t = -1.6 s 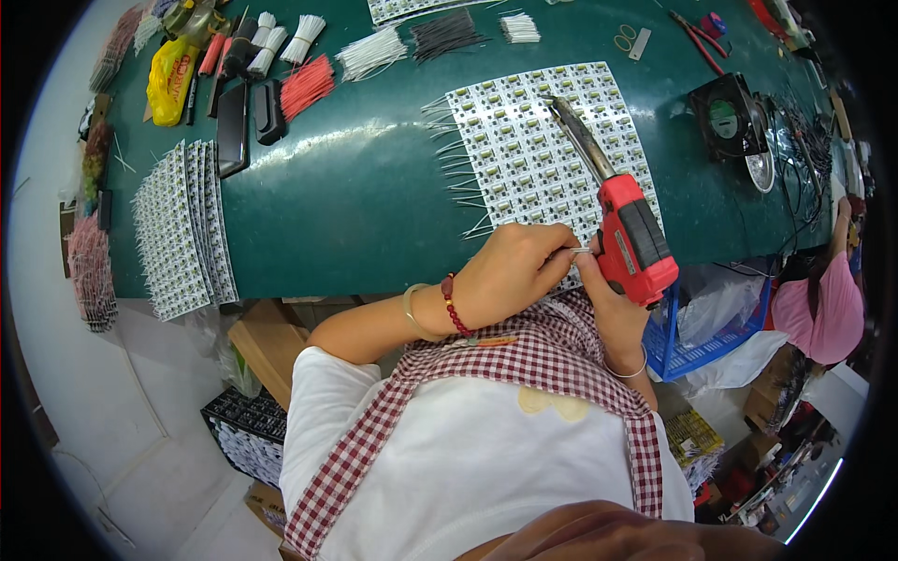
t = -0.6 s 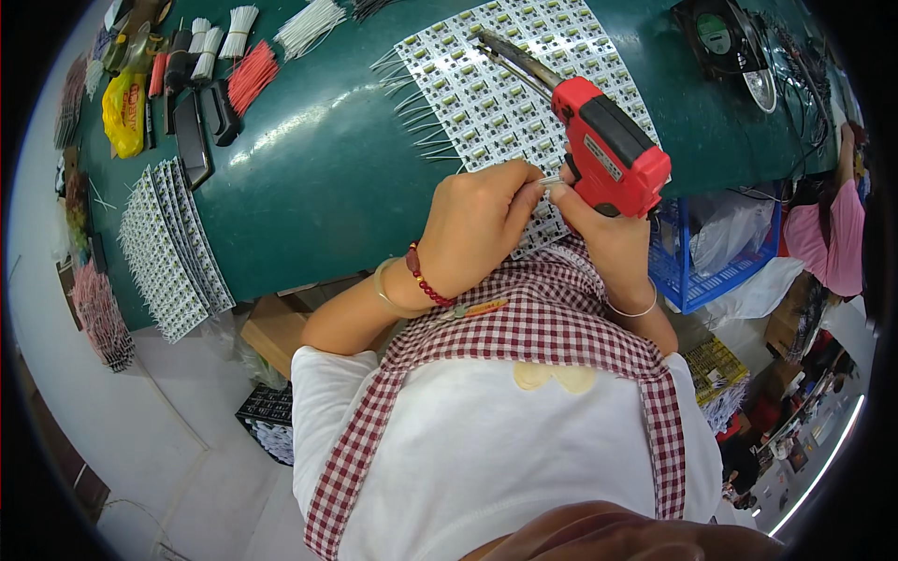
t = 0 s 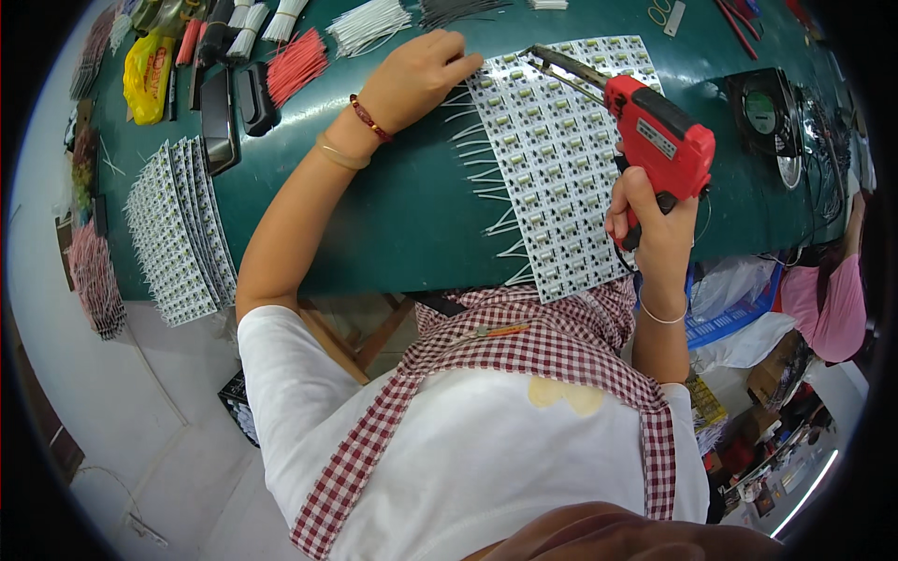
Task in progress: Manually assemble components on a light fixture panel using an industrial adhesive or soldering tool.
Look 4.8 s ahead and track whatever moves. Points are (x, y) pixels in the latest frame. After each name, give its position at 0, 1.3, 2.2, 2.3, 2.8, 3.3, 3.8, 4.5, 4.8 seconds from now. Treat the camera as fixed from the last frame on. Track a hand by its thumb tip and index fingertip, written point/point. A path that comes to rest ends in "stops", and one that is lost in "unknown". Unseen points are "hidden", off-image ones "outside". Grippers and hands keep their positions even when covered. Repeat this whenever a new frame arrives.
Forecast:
red and black soldering gun: (655, 135) (618, 126) (628, 131) (628, 131) (627, 135) (638, 143) (635, 154) (632, 158) (631, 161)
small bunch of short white wires: (487, 59) (500, 65) (502, 69) (503, 69) (504, 71) (504, 71) (508, 77) stops
left hand: (458, 69)/(477, 60) (474, 77)/(492, 65) (482, 88)/(497, 75) (483, 90)/(498, 75) (483, 91)/(497, 76) (482, 88)/(495, 74) (481, 94)/(499, 81) stops
right hand: (628, 165)/(624, 178) (585, 166)/(595, 174) (598, 169)/(605, 172) (596, 168)/(604, 173) (594, 173)/(603, 174) (610, 178)/(609, 169) (600, 190)/(608, 188) (598, 194)/(607, 195) (595, 199)/(607, 198)

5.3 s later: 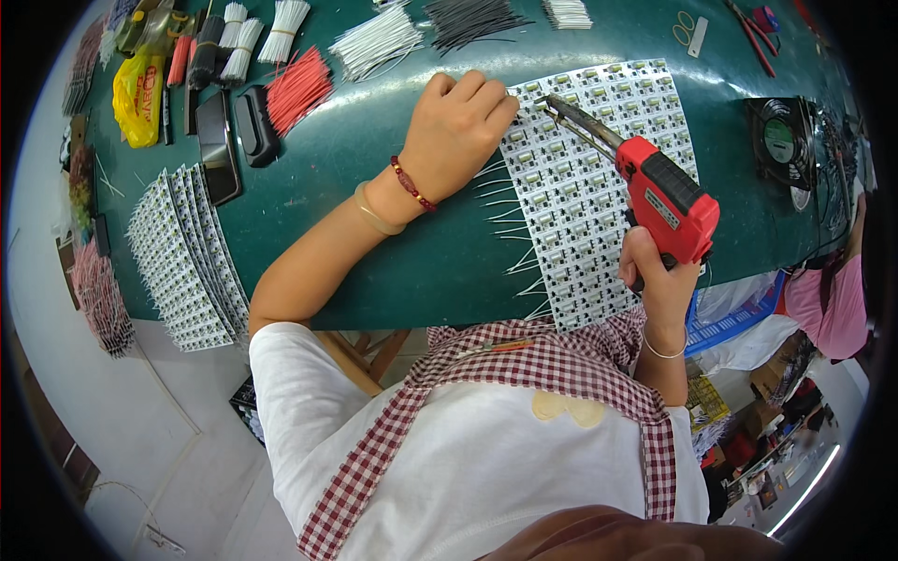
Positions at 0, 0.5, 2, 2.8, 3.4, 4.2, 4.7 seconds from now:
red and black soldering gun: (662, 192) (657, 194) (642, 203) (656, 216) (651, 221) (652, 217) (662, 220)
small bunch of short white wires: (521, 102) (526, 115) (526, 117) (529, 122) (531, 125) stops
left hand: (497, 115)/(510, 106) (507, 134)/(520, 122) (506, 141)/(521, 124) (503, 138)/(521, 128) (505, 143)/(522, 129) stops
right hand: (627, 230)/(633, 225) (630, 231)/(628, 210) (610, 242)/(622, 232) (619, 253)/(637, 239) stops

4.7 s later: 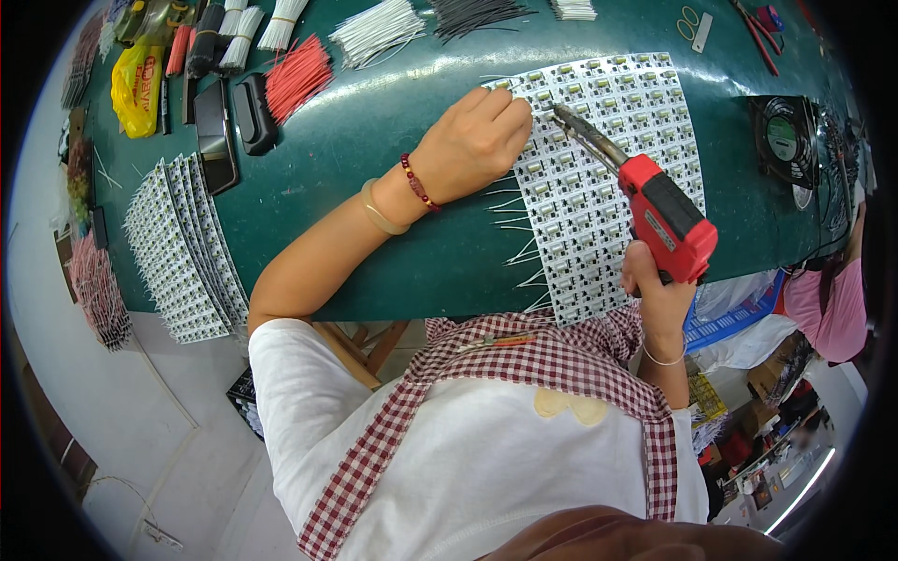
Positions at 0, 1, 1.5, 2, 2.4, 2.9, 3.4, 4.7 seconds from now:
red and black soldering gun: (664, 210) (661, 213) (655, 213) (653, 214) (678, 219) (661, 233) (662, 235) (674, 237)
small bunch of short white wires: (533, 116) (533, 124) (534, 124) (535, 124) (536, 124) (539, 131) stops
left hand: (509, 135)/(522, 119) (510, 144)/(532, 133) (510, 140)/(529, 130) (509, 140)/(528, 131) (511, 139)/(527, 128) (506, 140)/(527, 136) stops
right hand: (622, 246)/(637, 232) (622, 250)/(634, 245) (615, 250)/(629, 234) (614, 252)/(633, 238) (640, 254)/(643, 251) (624, 266)/(635, 256) (619, 267)/(630, 257) (643, 264)/(638, 248)

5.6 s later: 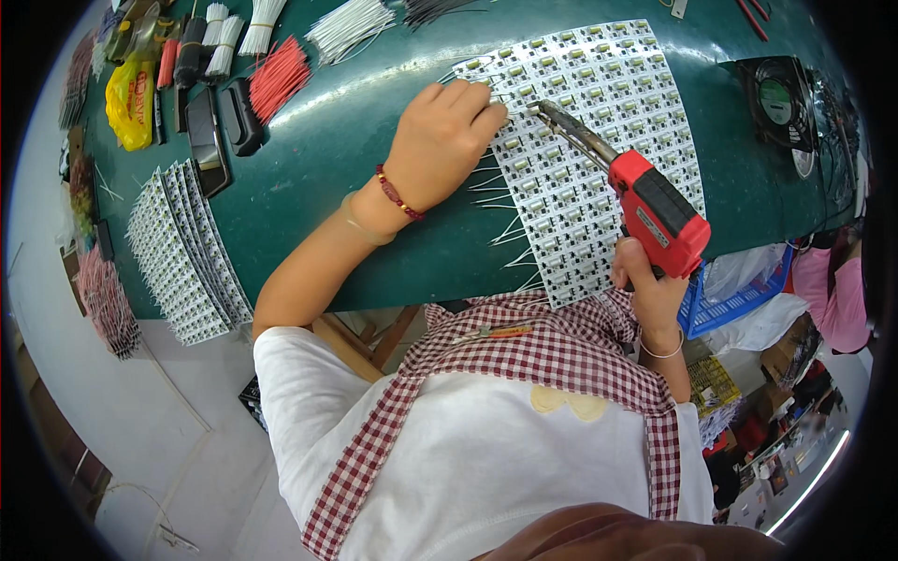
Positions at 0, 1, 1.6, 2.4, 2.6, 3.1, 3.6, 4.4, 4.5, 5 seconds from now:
red and black soldering gun: (655, 206) (645, 212) (661, 213) (655, 227) (651, 229) (655, 230) (653, 231) (667, 237) (661, 237) (649, 238)
small bunch of short white wires: (509, 108) (517, 123) (514, 122) (523, 131) (522, 132) (521, 131) (522, 131) (525, 146) stops
left hand: (479, 122)/(501, 112) (498, 141)/(512, 129) (493, 144)/(509, 132) (497, 141)/(514, 133) (498, 145)/(516, 134) (491, 141)/(509, 135) (491, 142)/(512, 135) (497, 162)/(520, 151) stops
right hand: (611, 243)/(623, 235) (605, 251)/(622, 233) (617, 250)/(631, 231) (613, 265)/(627, 237) (610, 265)/(623, 241) (616, 267)/(625, 248) (607, 270)/(618, 248) (634, 264)/(629, 263) (631, 265)/(626, 270) (610, 271)/(617, 253)

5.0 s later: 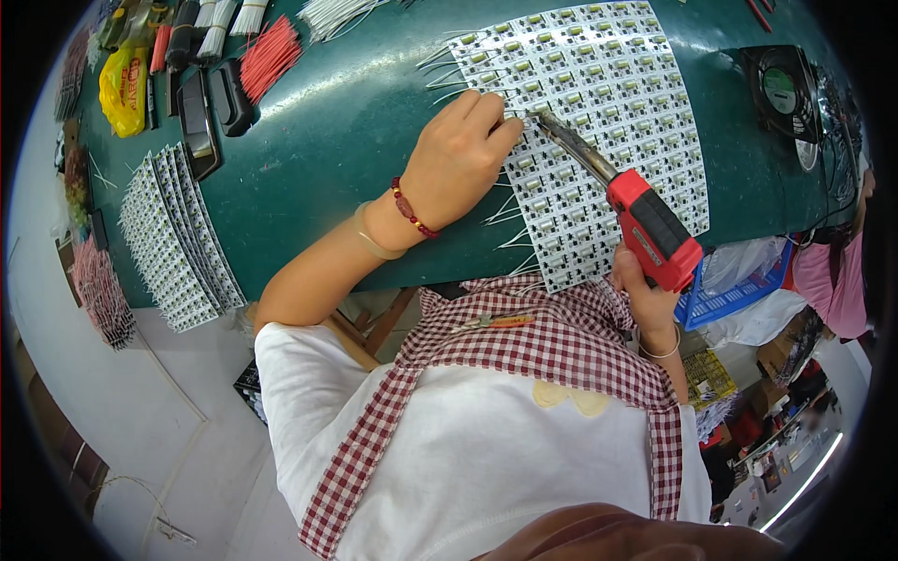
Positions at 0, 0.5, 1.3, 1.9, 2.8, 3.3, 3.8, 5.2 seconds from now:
red and black soldering gun: (651, 224) (659, 228) (659, 243) (655, 246) (658, 245) (664, 252) (647, 246) (654, 266)
small bunch of short white wires: (525, 121) (524, 119) (525, 127) (526, 127) (524, 127) (534, 140) stops
left hand: (498, 136)/(517, 125) (501, 135)/(517, 126) (503, 136)/(518, 129) (500, 141)/(521, 129) (496, 143)/(517, 129) (507, 157)/(525, 147) stops
right hand: (610, 257)/(618, 239) (612, 262)/(617, 244) (623, 267)/(621, 278) (611, 272)/(613, 263) (616, 273)/(614, 270) (625, 276)/(628, 241) (616, 266)/(613, 275) (613, 293)/(609, 286)

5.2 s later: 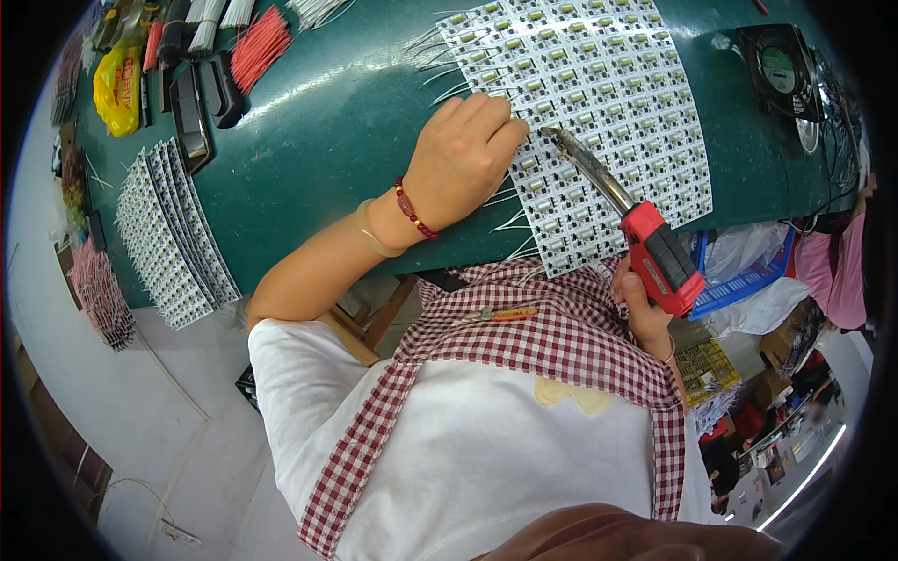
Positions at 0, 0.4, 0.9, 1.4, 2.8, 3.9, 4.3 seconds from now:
small bunch of short white wires: (530, 126) (532, 129) (531, 129) (530, 128) (536, 140) stops
left hand: (509, 138)/(521, 131) (504, 141)/(523, 133) (502, 143)/(523, 134) (502, 143)/(523, 133) (510, 157)/(530, 148) stops
right hand: (616, 280)/(613, 273) (610, 277)/(610, 269) (609, 274)/(609, 267) (628, 273)/(631, 238) (614, 281)/(613, 273) (618, 285)/(615, 265) (615, 290)/(613, 277)

